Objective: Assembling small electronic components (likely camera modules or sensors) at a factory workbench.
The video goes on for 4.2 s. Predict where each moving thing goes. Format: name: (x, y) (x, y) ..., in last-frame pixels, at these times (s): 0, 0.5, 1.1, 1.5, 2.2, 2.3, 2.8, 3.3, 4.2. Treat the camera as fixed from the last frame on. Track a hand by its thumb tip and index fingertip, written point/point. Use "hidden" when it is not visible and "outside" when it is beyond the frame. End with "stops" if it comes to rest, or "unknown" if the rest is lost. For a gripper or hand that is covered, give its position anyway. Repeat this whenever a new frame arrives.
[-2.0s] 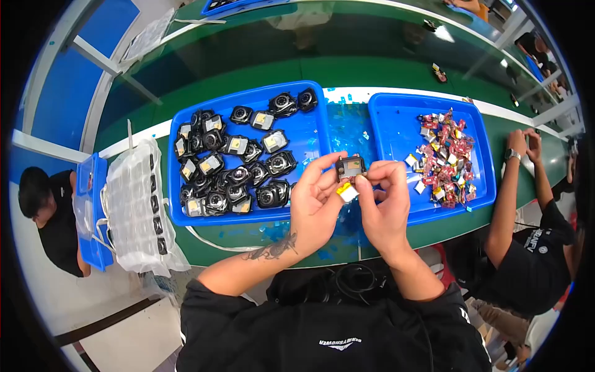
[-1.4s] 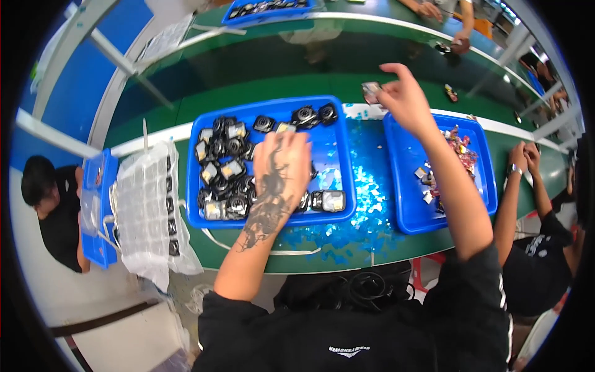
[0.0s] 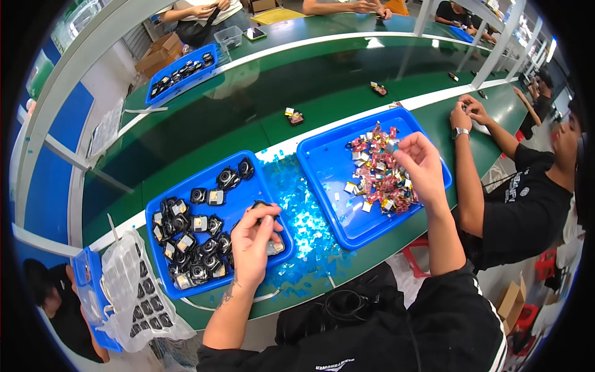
black camera housing: (263, 210) (286, 225) (284, 223) (295, 232) (289, 213) (289, 213) (293, 215) (277, 209) (296, 239)
red circuit board with battery: (392, 151) (301, 243) (301, 242) (303, 242) (304, 245) (304, 246) (309, 240) (289, 232) (309, 239)
left hand: (269, 218)/(276, 207) (312, 239)/(309, 230) (302, 232)/(305, 228) (306, 237)/(313, 229) (289, 226)/(284, 197) (291, 227)/(288, 199) (296, 231)/(294, 202) (276, 223)/(268, 196) (296, 245)/(292, 237)
right hand: (395, 154)/(398, 147) (310, 228)/(310, 223) (319, 228)/(321, 224) (314, 227)/(308, 218) (306, 223)/(303, 213) (304, 224)/(301, 214) (304, 223)/(307, 217) (300, 252)/(293, 225) (321, 236)/(321, 233)

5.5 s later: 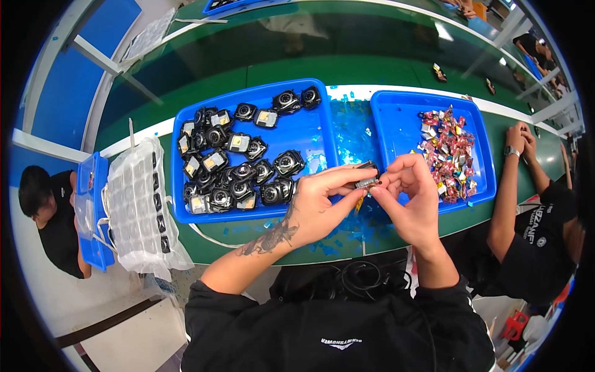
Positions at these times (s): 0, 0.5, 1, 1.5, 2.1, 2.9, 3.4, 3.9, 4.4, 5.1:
black camera housing: (365, 174) (367, 177) (362, 155) (378, 66) (397, 65) stops
red circuit board with battery: (367, 184) (366, 188) (360, 169) (379, 64) (430, 68) stops
black camera housing: (284, 165) (284, 165) (284, 165) (291, 138) (321, 153) (324, 153) (325, 153) (337, 164) (345, 179) (345, 160)
red circuit board with battery: hidden hidden hidden hidden (433, 123) hidden hidden hidden (364, 187) (365, 175)
left hand: (358, 195)/(371, 171) (363, 194)/(371, 172) (344, 173)/(337, 136) (295, 153)/(290, 130) (316, 151)/(320, 131) (347, 159)/(355, 148) (357, 174)/(357, 160) (356, 187)/(353, 179) (353, 191)/(357, 181) (346, 171)/(351, 140)
right hand: (374, 190)/(389, 171) (375, 188)/(395, 179) (368, 159)/(376, 128) (384, 66)/(392, 57) (435, 128)/(439, 122) (420, 123)/(421, 116) (350, 172)/(369, 160) (360, 180)/(363, 169) (371, 179)/(371, 180) (370, 168)/(369, 159)

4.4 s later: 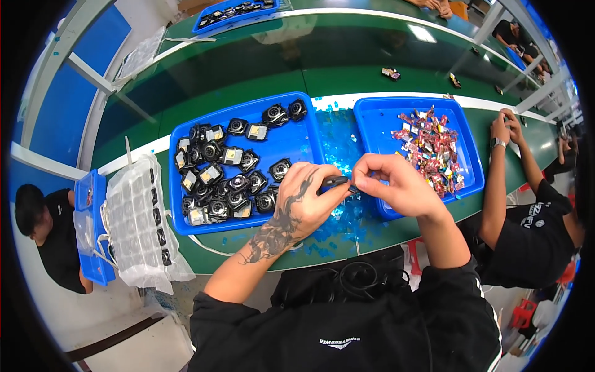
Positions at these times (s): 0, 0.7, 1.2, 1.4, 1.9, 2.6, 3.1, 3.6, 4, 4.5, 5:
black camera housing: (333, 183) (330, 165) (322, 156) (336, 163) (342, 166) (352, 178) (336, 159) (342, 171) (347, 177) (344, 170) (341, 173)
red circuit board with battery: (352, 190) (350, 178) (347, 190) hidden hidden hidden (343, 185) (354, 190) (352, 192) (349, 180) (342, 182)
left hand: (343, 194)/(345, 184) (334, 176)/(337, 147) (318, 166)/(313, 137) (336, 176)/(333, 143) (340, 182)/(341, 149) (345, 191)/(350, 159) (331, 176)/(344, 161) (342, 193)/(351, 178) (349, 192)/(356, 183) (346, 189)/(351, 164) (346, 188)/(350, 164)
right hand: (358, 181)/(358, 183) (356, 172)/(355, 163) (347, 182)/(347, 174) (357, 173)/(358, 166) (352, 176)/(351, 168) (354, 181)/(375, 176) (358, 193)/(359, 181) (363, 192)/(361, 181) (364, 185)/(363, 179) (357, 178)/(368, 161) (357, 179)/(369, 166)

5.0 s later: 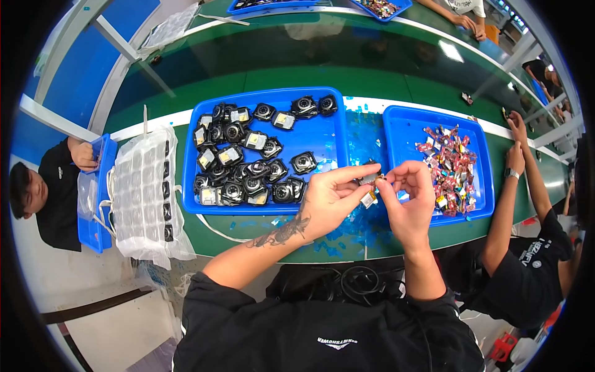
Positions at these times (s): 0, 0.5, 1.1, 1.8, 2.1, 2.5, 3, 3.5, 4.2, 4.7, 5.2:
black camera housing: (370, 173) (372, 170) (365, 65) (417, 62) stops
red circuit board with battery: (370, 181) (372, 180) (361, 65) (410, 64) stops
black camera housing: (327, 105) (327, 105) (327, 105) (319, 115) (333, 153) (342, 164) (344, 184) (343, 190) (337, 182) (353, 195) (350, 171)
red circuit board with battery: hidden hidden hidden hidden hidden (456, 136) (378, 190) (375, 192) (373, 188) (369, 189) (372, 198)
left hand: (367, 189)/(375, 165) (372, 186)/(375, 151) (364, 190)/(378, 173) (343, 169)/(341, 137) (335, 152)/(342, 148) (347, 159)/(350, 159) (367, 190)/(368, 180) (368, 194)/(368, 190) (363, 182)/(362, 183) (360, 172)/(373, 183) (350, 171)/(351, 158)
right hand: (379, 182)/(393, 171) (379, 183)/(391, 162) (372, 74)/(379, 66) (327, 122)/(329, 112) (413, 125)/(417, 121) (454, 139)/(460, 140) (372, 174)/(380, 175) (372, 178)/(375, 175) (379, 179)/(380, 172) (388, 177)/(386, 172) (379, 202)/(378, 195)

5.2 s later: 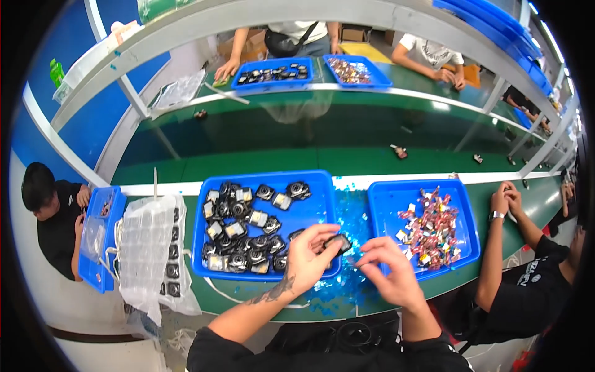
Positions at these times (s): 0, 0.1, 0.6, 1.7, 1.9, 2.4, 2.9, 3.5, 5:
black camera housing: (338, 244) (341, 256) (346, 233) (352, 238) (353, 239) (361, 248) (350, 235) (358, 252) (350, 245)
red circuit board with battery: (358, 265) (348, 268) (350, 257) hidden hidden (355, 266) (357, 251) (367, 261) (347, 252)
left hand: (338, 244)/(339, 232) (342, 252)/(345, 238) (334, 242)/(338, 227) (347, 251)/(352, 229) (348, 254)/(353, 229) (350, 258)/(356, 236) (342, 249)/(350, 232) (351, 263)/(363, 253) (351, 255)/(348, 222)
right hand: (364, 268)/(362, 262) (357, 266)/(355, 262) (359, 247)/(355, 243) (357, 246)/(359, 241) (358, 247)/(360, 243) (360, 253)/(377, 251) (362, 252)/(365, 240) (375, 263)/(375, 254) (357, 251)/(365, 226)

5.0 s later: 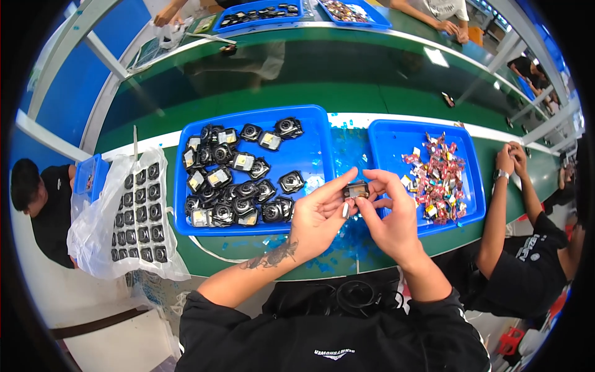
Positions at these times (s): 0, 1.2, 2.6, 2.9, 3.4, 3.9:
black camera housing: (356, 191) (414, 102) stops
red circuit board with battery: (352, 200) (411, 102) stops
black camera housing: (288, 127) (304, 163) (329, 179) (336, 179) hidden hidden
left hand: (354, 204)/(351, 165) (302, 164)/(312, 152) (341, 186)/(336, 160) (346, 186)/(349, 169) (400, 192)/(395, 191) (401, 189)/(397, 189)
right hand: (361, 200)/(371, 170) (314, 159)/(312, 155) (451, 147)/(453, 150) (452, 153)/(449, 160) (401, 169)/(397, 169) (405, 160)/(406, 159)

